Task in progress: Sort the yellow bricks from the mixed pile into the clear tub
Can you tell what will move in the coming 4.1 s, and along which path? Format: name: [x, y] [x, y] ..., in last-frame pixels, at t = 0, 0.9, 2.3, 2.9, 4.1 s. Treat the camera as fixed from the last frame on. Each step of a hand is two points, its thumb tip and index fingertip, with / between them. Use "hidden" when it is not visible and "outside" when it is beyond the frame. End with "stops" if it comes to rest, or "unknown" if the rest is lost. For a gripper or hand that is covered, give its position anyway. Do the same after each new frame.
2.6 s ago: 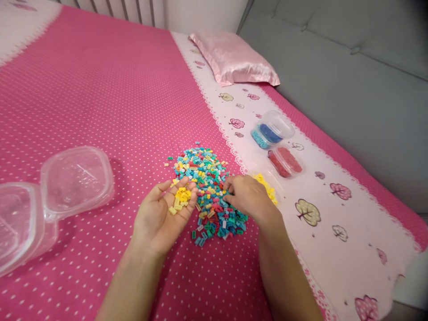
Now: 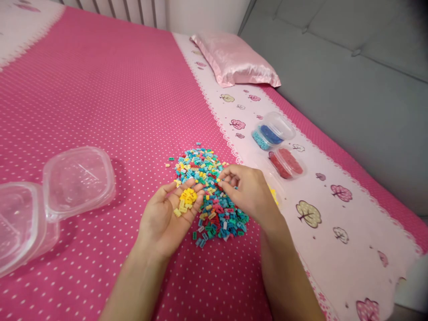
right hand: [224, 183]/[219, 182] [230, 196]/[224, 195] [228, 175]/[223, 171] [227, 179]/[217, 170] [226, 198]/[220, 198]

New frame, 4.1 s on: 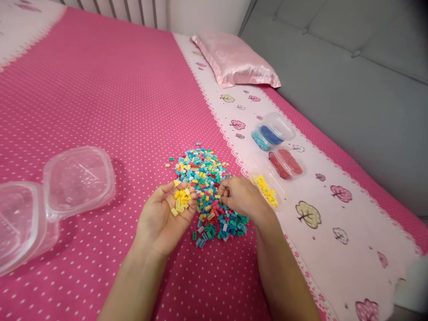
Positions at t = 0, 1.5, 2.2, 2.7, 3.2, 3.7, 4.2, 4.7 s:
handful of yellow bricks: [181, 201] [181, 201] [187, 200] [191, 200] [183, 199] [183, 199] [188, 200] [191, 200]
left hand: [177, 187]/[184, 185] [176, 187]/[183, 185] [181, 188]/[192, 181] [185, 187]/[200, 180] [177, 187]/[187, 178] [177, 187]/[187, 177] [181, 188]/[194, 179] [185, 188]/[199, 180]
right hand: [225, 199]/[220, 199] [221, 191]/[217, 191] [218, 182]/[216, 181] [216, 182]/[209, 177] [218, 192]/[209, 189] [215, 192]/[211, 193] [219, 182]/[216, 179] [220, 180]/[211, 174]

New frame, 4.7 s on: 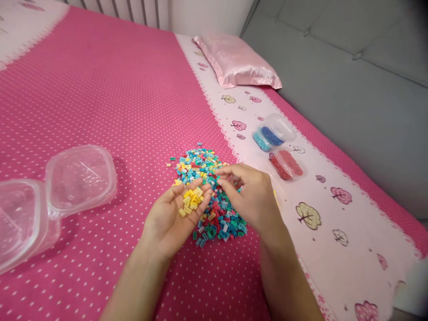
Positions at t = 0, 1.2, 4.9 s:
right hand: [221, 180]/[213, 174] [210, 188]/[201, 173] [319, 245]/[299, 232]

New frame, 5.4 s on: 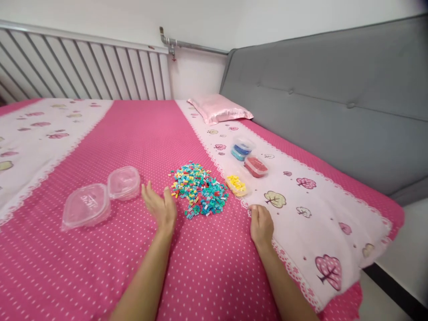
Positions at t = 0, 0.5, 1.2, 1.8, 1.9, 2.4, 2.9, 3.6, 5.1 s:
left hand: [166, 188]/[150, 181] [183, 190]/[171, 183] [188, 198]/[192, 185] [174, 192]/[173, 188] [174, 192]/[173, 189] [181, 203]/[182, 202] [179, 202]/[180, 202] [167, 194]/[169, 189] [161, 189]/[166, 184]
right hand: [255, 208]/[248, 209] [206, 180]/[210, 174] [198, 196]/[193, 189] [197, 200]/[195, 189] [193, 206]/[191, 192] [212, 185]/[210, 180] [214, 183]/[211, 184] stops

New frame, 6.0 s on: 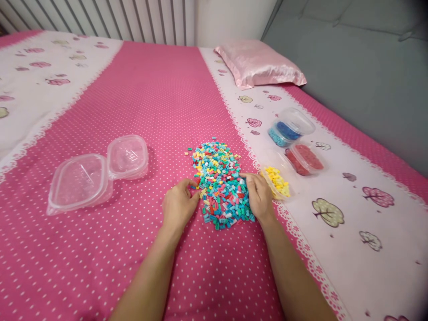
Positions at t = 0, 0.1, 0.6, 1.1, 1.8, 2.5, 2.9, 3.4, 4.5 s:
left hand: [199, 191]/[198, 188] [198, 189]/[197, 186] [188, 179]/[186, 180] [178, 175]/[190, 173] [203, 195]/[201, 195] [188, 178]/[189, 175] [186, 177]/[194, 178] [204, 193]/[206, 189] [194, 175]/[190, 184]

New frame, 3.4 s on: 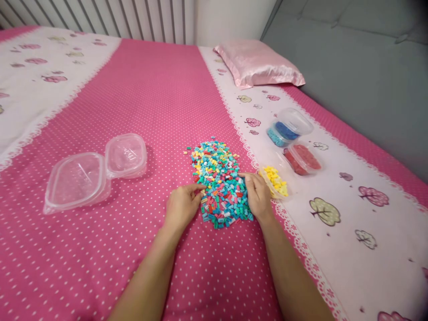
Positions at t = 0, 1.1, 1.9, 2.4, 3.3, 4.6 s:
left hand: [203, 192]/[205, 188] [192, 174]/[188, 183] [206, 190]/[206, 189] [203, 189]/[202, 191] [212, 203]/[211, 200] [187, 183]/[190, 179]

